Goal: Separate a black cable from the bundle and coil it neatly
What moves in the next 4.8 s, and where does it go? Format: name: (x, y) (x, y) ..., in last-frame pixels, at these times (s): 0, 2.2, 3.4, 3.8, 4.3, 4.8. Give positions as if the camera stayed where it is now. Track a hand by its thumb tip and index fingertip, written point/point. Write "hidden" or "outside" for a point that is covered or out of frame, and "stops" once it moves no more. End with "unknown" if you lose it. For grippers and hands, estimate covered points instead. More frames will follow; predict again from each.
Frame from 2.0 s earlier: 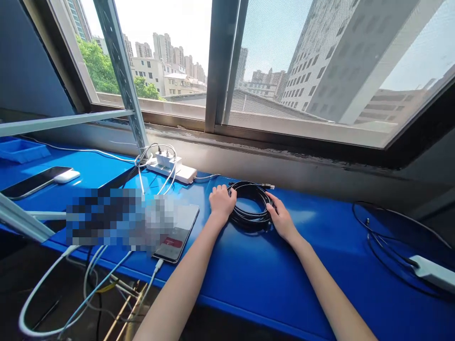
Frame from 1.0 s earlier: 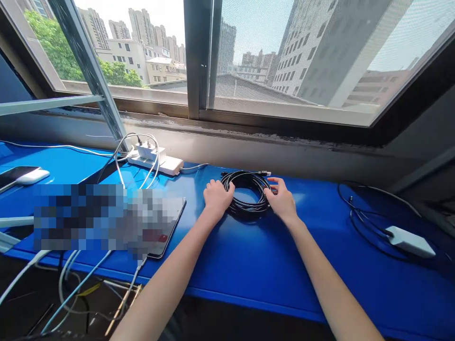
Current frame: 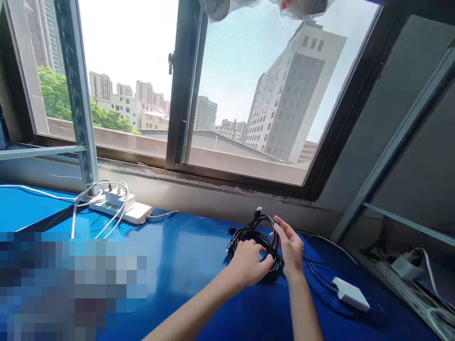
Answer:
bundle of coiled black cables: (256, 246) (241, 230) stops
single black cable: hidden (216, 164) (188, 187) (199, 185) (206, 198) (215, 191)
left hand: (267, 255)/(266, 258) (91, 158)/(108, 169) (188, 160)/(196, 161) (184, 152)/(191, 158) (203, 161)/(196, 171) (213, 172)/(204, 160)
right hand: (273, 221)/(271, 217) (326, 176)/(303, 180) (190, 171)/(191, 168) (217, 166)/(214, 161) (209, 178)/(212, 164) (229, 170)/(239, 159)

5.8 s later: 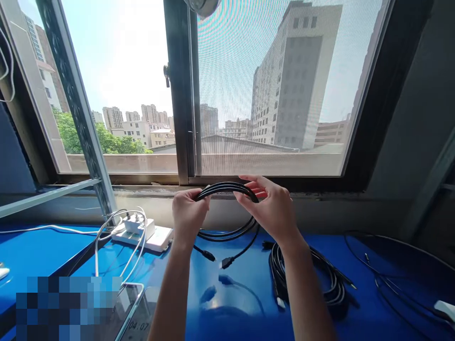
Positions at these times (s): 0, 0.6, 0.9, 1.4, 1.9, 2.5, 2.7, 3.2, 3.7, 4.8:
single black cable: (226, 213) (245, 218) (253, 204) (235, 201) (245, 190) (234, 197) (236, 200) (244, 204) (241, 202) (228, 201)
left hand: (211, 191)/(206, 210) (220, 189)/(216, 206) (224, 186)/(222, 209) unknown
right hand: (235, 192)/(234, 180) (241, 195)/(231, 177) (269, 170)/(266, 158) (232, 184)/(237, 165) (263, 166)/(266, 151) (245, 176)/(251, 155) (248, 175)/(248, 162) (258, 172)/(254, 168) (261, 171)/(255, 169) (247, 171)/(247, 185)

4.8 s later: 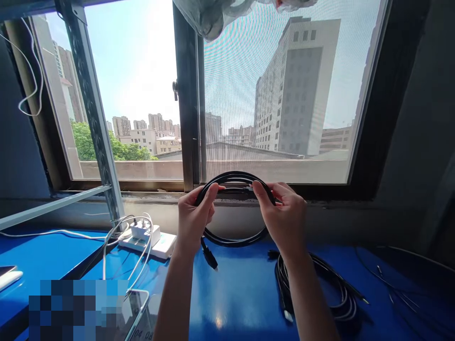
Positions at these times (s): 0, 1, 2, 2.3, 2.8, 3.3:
single black cable: (235, 208) (245, 225) (235, 258) (236, 273) (235, 273) (227, 274)
left hand: (222, 184)/(223, 190) (230, 186)/(220, 200) (222, 242)/(218, 242) (223, 254)/(220, 247) (230, 250)/(228, 249) (256, 319)/(261, 288)
right hand: (252, 180)/(252, 193) (245, 191)/(246, 185) (242, 222)/(242, 221) (235, 234)/(236, 228) (233, 228)/(236, 224) (226, 283)/(228, 278)

